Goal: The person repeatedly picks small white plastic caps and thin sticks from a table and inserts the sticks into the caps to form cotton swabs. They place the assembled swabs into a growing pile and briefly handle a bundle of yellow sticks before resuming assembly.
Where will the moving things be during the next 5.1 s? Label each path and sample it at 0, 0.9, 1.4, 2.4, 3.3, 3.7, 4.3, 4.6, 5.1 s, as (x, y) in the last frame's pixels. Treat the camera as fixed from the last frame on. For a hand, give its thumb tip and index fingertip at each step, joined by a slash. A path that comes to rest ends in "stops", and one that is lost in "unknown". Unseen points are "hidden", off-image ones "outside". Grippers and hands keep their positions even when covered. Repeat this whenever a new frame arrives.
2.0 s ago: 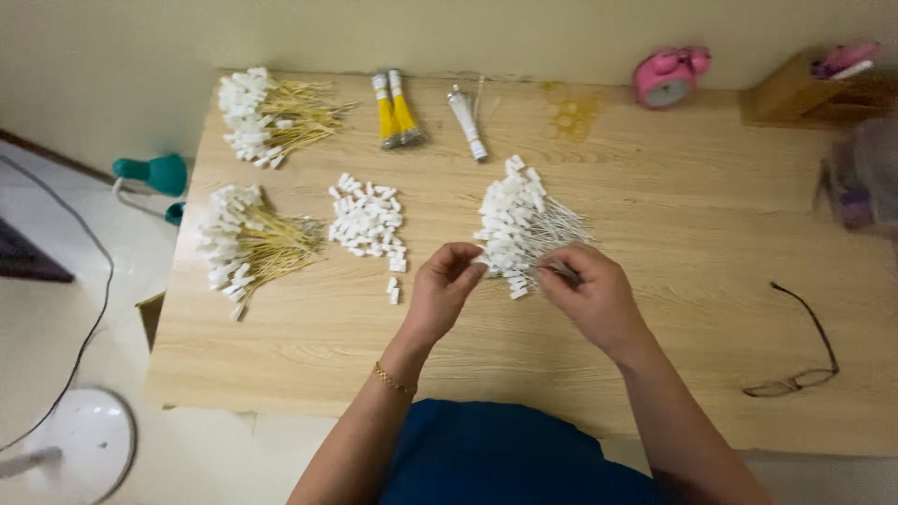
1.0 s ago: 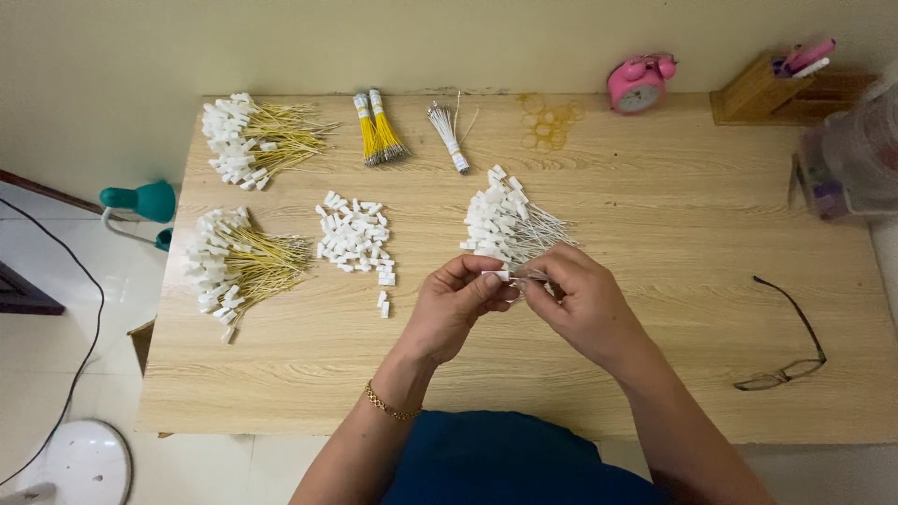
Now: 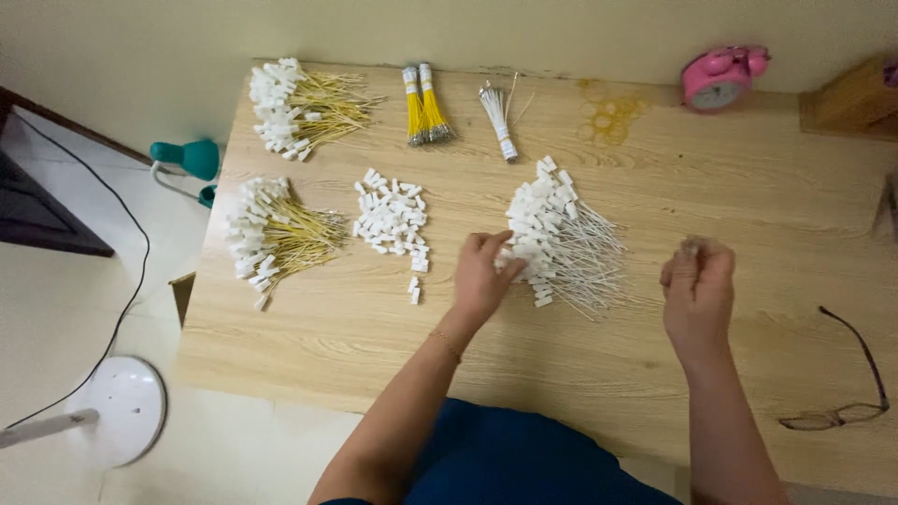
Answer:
small bunch of thin white wires: (689, 252) (594, 289) (610, 294) (605, 297) (593, 269) (644, 261) (601, 282) (607, 292) (597, 294)
small white plastic cap: hidden (514, 252) (542, 268) (557, 287) (543, 258) hidden hidden hidden hidden
small white plastic cap: (415, 296) (415, 296) (415, 296) (415, 296) (415, 296) (415, 296) (478, 279) (551, 282) (547, 277)
left hand: (524, 263)/(512, 236) (508, 256)/(522, 244) (540, 276)/(547, 258) (540, 280)/(552, 275) (542, 260)/(539, 259) (488, 267)/(470, 246) (477, 282)/(478, 275) (535, 277)/(550, 264) (533, 266)/(543, 251)
right hand: (679, 252)/(679, 246) (569, 293)/(566, 280) (597, 301)/(596, 286) (584, 306)/(591, 293) (579, 264)/(574, 263) (637, 260)/(636, 248) (580, 283)/(577, 276) (583, 290)/(580, 278) (577, 300)/(577, 291)

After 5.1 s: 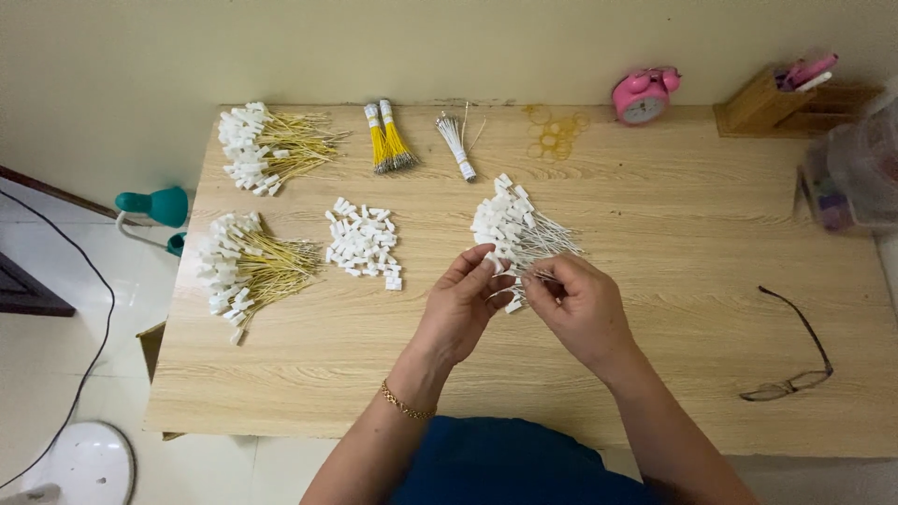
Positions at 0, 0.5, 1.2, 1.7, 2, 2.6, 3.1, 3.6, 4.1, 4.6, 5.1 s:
small bunch of thin white wires: (543, 278) (549, 277) (539, 276) (523, 286) (520, 238) (576, 232) (575, 252) (548, 265) (547, 268) (545, 279) (545, 281)
small white plastic cap: (492, 261) (501, 265) (505, 270) (488, 284) (474, 293) (504, 244) (490, 255) hidden hidden hidden hidden
left hand: (486, 261)/(495, 248) (496, 271)/(492, 256) (500, 276)/(496, 266) (488, 291)/(482, 287) (473, 301)/(469, 300) (509, 258)/(499, 249) (508, 272)/(492, 252) (396, 287)/(375, 283) (402, 301)/(394, 280) (503, 283)/(506, 275) (510, 280)/(515, 278)
right hand: (526, 285)/(526, 277) (531, 281)/(535, 277) (527, 283)/(532, 275) (506, 287)/(511, 290) (506, 243)/(500, 240) (561, 234)/(568, 230) (557, 258)/(579, 244) (538, 271)/(535, 269) (535, 273)/(531, 272) (529, 283)/(524, 279) (527, 288)/(526, 282)

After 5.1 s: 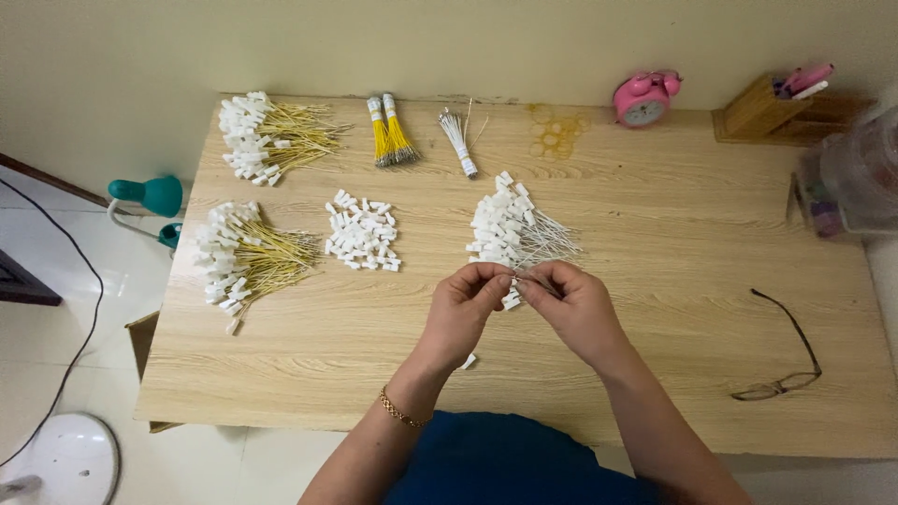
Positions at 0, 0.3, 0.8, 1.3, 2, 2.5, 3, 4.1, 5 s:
small bunch of thin white wires: (542, 282) (553, 279) (555, 285) (543, 284) (529, 289) (531, 257) (550, 242) (545, 272) (544, 275)
small white plastic cap: (511, 282) (500, 275) (501, 278) (503, 277) (502, 286) (512, 247) hidden hidden hidden
small white plastic cap: (469, 361) (469, 361) (469, 361) (469, 361) (469, 361) (469, 322) (470, 292) (514, 271) (515, 271)
left hand: (507, 279)/(512, 278) (502, 281)/(500, 265) (500, 282)/(506, 270) (500, 279)/(506, 271) (493, 284)/(497, 277) (475, 366)/(461, 333) (474, 301)/(469, 300) (507, 268)/(512, 271) (501, 268)/(509, 266)
right hand: (524, 288)/(523, 282) (535, 280)/(531, 277) (535, 290)/(537, 282) (528, 293)/(530, 285) (508, 290)/(515, 288) (521, 254)/(523, 254) (541, 246)/(540, 233) (531, 274)/(528, 270) (524, 275)/(527, 285)

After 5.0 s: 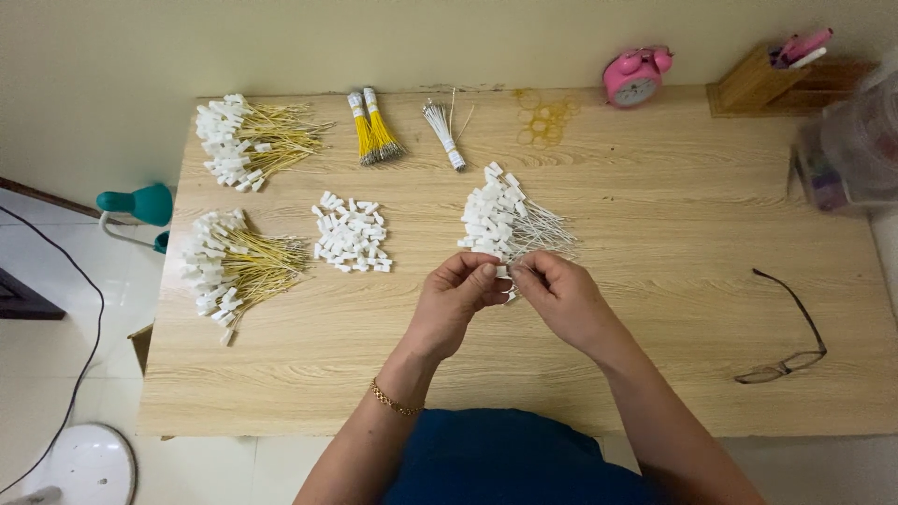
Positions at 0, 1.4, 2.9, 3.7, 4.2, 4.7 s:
small bunch of thin white wires: (533, 272) (529, 254) (524, 271) (528, 274) (528, 280) (508, 273)
left hand: (489, 268)/(497, 264) (389, 282)/(387, 278) (481, 271)/(496, 251) (480, 278)/(496, 264) (482, 273)/(492, 266) (476, 272)/(485, 264)
right hand: (513, 274)/(517, 284) (523, 253)/(521, 248) (505, 273)/(501, 268) (514, 281)/(515, 279) (514, 285)/(516, 278) (495, 278)/(501, 276)

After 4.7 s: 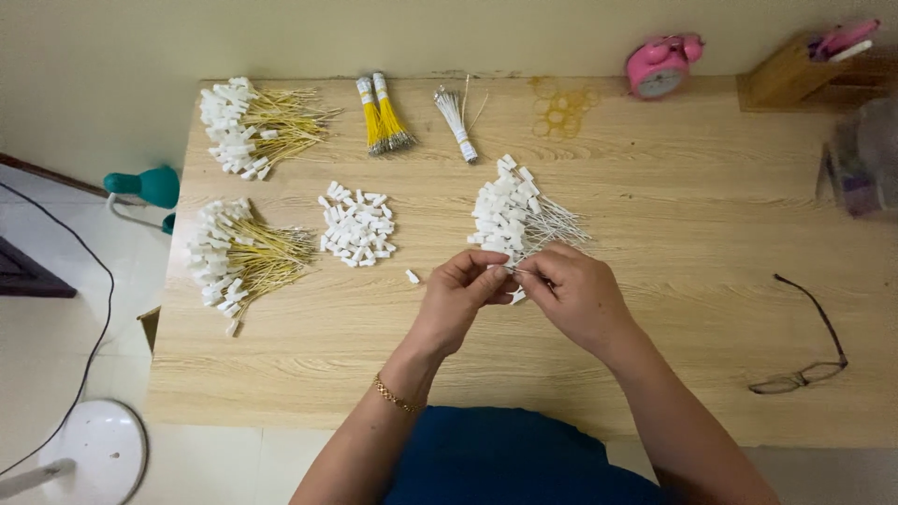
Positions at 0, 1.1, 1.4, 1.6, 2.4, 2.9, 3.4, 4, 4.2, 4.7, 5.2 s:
yellow wire bundle with paper wrap: (370, 116) (370, 116) (370, 116) (370, 116) (370, 116) (370, 116) (370, 116) (379, 122) (398, 135) (483, 61) (520, 110)
yellow wire bundle with paper wrap: (389, 112) (389, 112) (389, 112) (389, 112) (389, 112) (389, 112) (389, 112) (401, 125) (415, 138) (468, 73) (510, 115)
small bunch of thin white wires: (532, 272) (547, 256) (552, 267) (552, 274) (534, 270) hidden hidden hidden hidden hidden hidden
small white plastic cap: (413, 276) (482, 255) (514, 260) (516, 265) (512, 265) (502, 251) hidden hidden hidden hidden hidden
left hand: (497, 269)/(506, 261) (473, 262)/(474, 253) (501, 262)/(512, 251) (504, 267)/(510, 254) (499, 265)/(501, 254) (478, 255)/(472, 240) (396, 245)/(349, 217) (398, 244)/(352, 218) stops
right hand: (518, 277)/(523, 275) (538, 261)/(532, 250) (539, 270)/(537, 261) (534, 275)/(538, 270) (521, 272)/(530, 271) (511, 262)/(518, 260) (487, 195)/(491, 184) (373, 111)/(365, 98) (405, 114)/(394, 116) (478, 85)/(483, 88) (503, 126)/(501, 122)

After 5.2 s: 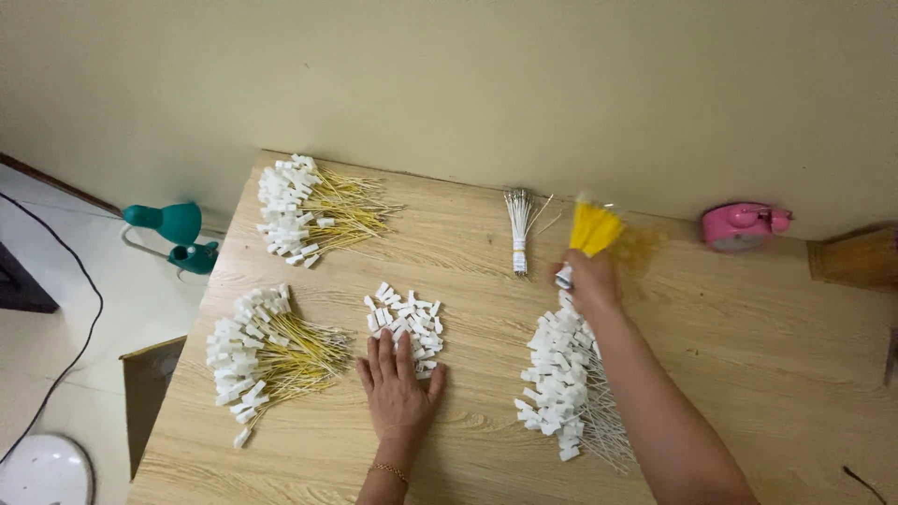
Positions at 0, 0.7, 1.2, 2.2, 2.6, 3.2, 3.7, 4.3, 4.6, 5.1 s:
yellow wire bundle with paper wrap: (593, 244) (625, 311) (673, 358) (670, 369) (693, 385) (612, 397) (622, 474) outside outside outside
pile of small white plastic caps: (406, 327) (405, 331) (424, 301) (459, 249) (492, 247) (516, 301) stops
left hand: (441, 366)/(403, 334) (450, 370)/(397, 331) (472, 319)/(426, 285) (504, 276)/(446, 228) (473, 257)/(421, 230) (565, 401)/(560, 345) outside/(624, 442) outside outside outside/(620, 494)
right hand: (570, 254)/(569, 248) (601, 328)/(603, 314) (655, 374)/(657, 354) (672, 375)/(659, 374) (694, 389)/(677, 393) (628, 432)/(623, 392) outside outside outside outside

